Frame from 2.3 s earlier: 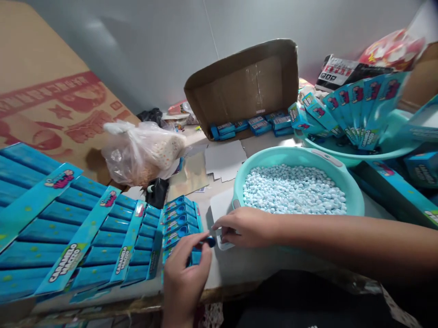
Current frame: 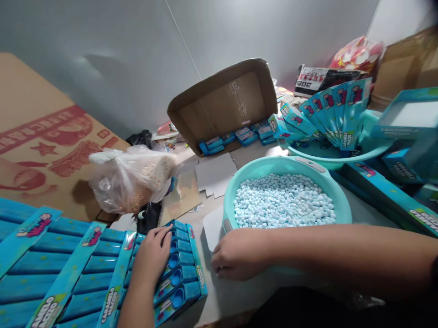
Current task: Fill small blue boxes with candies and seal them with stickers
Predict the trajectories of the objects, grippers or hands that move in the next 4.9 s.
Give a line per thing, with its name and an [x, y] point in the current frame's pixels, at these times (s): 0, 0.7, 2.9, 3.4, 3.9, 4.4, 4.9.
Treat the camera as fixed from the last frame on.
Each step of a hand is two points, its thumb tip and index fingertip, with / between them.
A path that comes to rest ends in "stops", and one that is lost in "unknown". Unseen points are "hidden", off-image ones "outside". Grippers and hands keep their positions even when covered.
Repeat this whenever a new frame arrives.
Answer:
left hand: [170, 232]/[172, 225] [197, 275]/[187, 252] [187, 210]/[188, 211] [187, 209]/[187, 211] [189, 209]/[186, 212] [190, 208]/[186, 212] [180, 199]/[185, 207]

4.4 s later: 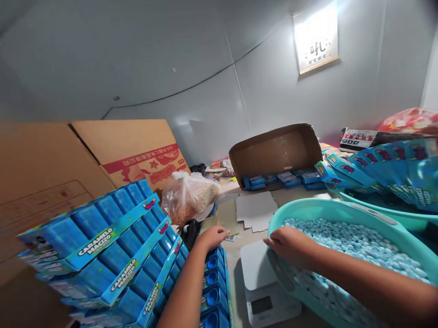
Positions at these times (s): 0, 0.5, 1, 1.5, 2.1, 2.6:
holographic sticker sheet: hidden hidden hidden [223, 194] [223, 194] [231, 200]
left hand: [230, 233]/[225, 237] [224, 220]/[223, 232] [222, 227]/[222, 237] [223, 235]/[226, 240] [223, 228]/[225, 234] [227, 191]/[224, 191]
right hand: [265, 240]/[279, 254] [264, 240]/[277, 254] [258, 261]/[255, 266] [254, 233]/[254, 237] [261, 215]/[266, 208] [262, 219]/[267, 213]

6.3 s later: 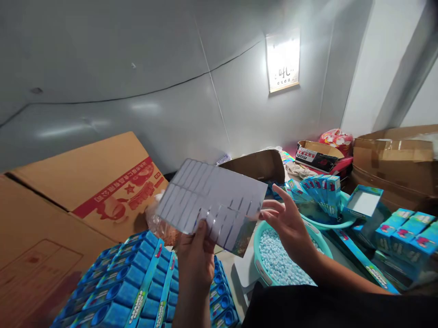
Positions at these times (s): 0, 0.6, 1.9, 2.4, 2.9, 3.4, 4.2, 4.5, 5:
holographic sticker sheet: [211, 205] [211, 233] [238, 268] [233, 259] [234, 260] [236, 262] [245, 266] stops
right hand: [266, 212]/[273, 187] [254, 240]/[247, 226] [247, 249]/[254, 266] [243, 241]/[242, 254] [244, 241]/[239, 249] [244, 242]/[238, 246] [241, 245]/[236, 250] [240, 247]/[236, 253] [239, 245]/[236, 254]

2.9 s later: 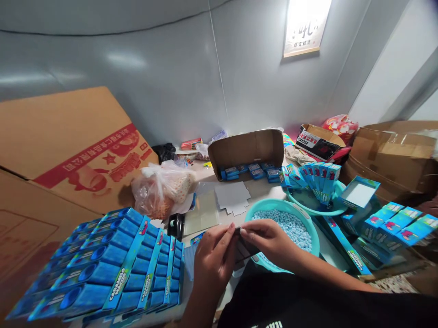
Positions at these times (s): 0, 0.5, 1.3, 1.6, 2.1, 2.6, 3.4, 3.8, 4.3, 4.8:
holographic sticker sheet: [226, 251] [228, 254] [237, 259] [238, 257] [237, 257] [235, 257] [238, 261] [237, 263] [232, 264] [236, 262]
left hand: [231, 240]/[236, 225] [231, 241]/[235, 227] [229, 244]/[233, 236] [227, 246]/[234, 237] [226, 245]/[231, 233] [226, 245]/[233, 236] [230, 244]/[235, 241] [230, 243]/[230, 237] [225, 243]/[226, 234] [230, 244]/[230, 234]
right hand: [239, 232]/[232, 239] [239, 233]/[231, 236] [235, 238]/[228, 240] [234, 238]/[228, 242] [233, 236]/[228, 243] [233, 236]/[231, 246] [235, 232]/[231, 238] [234, 235]/[232, 240] [232, 236]/[229, 235] [236, 231]/[232, 230]

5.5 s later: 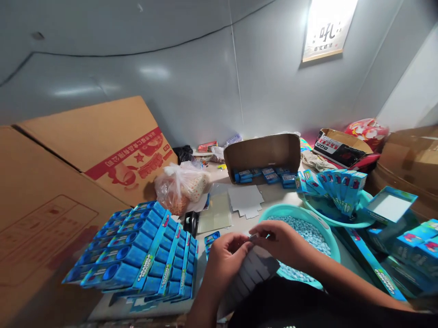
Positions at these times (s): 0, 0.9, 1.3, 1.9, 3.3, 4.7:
holographic sticker sheet: [246, 275] [245, 274] [240, 278] [238, 274] [229, 266] [228, 259]
left hand: [251, 243]/[250, 243] [249, 243]/[248, 243] [249, 247]/[249, 252] [246, 241]/[248, 246] [244, 250]/[251, 239] [250, 260]/[256, 257]
right hand: [252, 238]/[248, 238] [255, 237]/[252, 247] [257, 245]/[257, 252] [256, 244]/[250, 245] [253, 237]/[251, 237] [255, 237]/[256, 237]

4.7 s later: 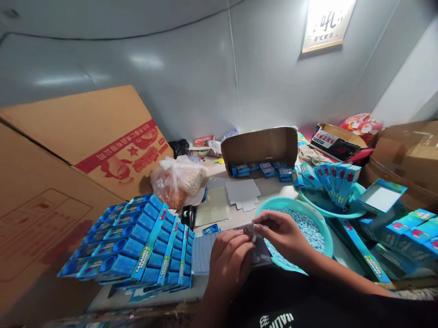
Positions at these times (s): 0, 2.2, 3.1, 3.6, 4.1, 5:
holographic sticker sheet: [226, 249] [254, 193] [246, 204] stops
holographic sticker strip: [251, 233] [201, 274] [230, 228] [226, 253] [223, 255] [225, 271]
left hand: [248, 249]/[254, 246] [190, 278]/[187, 282] unknown
right hand: [253, 227]/[254, 227] [264, 182]/[265, 180] [238, 234]/[233, 231] [232, 246]/[231, 249] [226, 249]/[227, 250] [230, 260]/[233, 259]

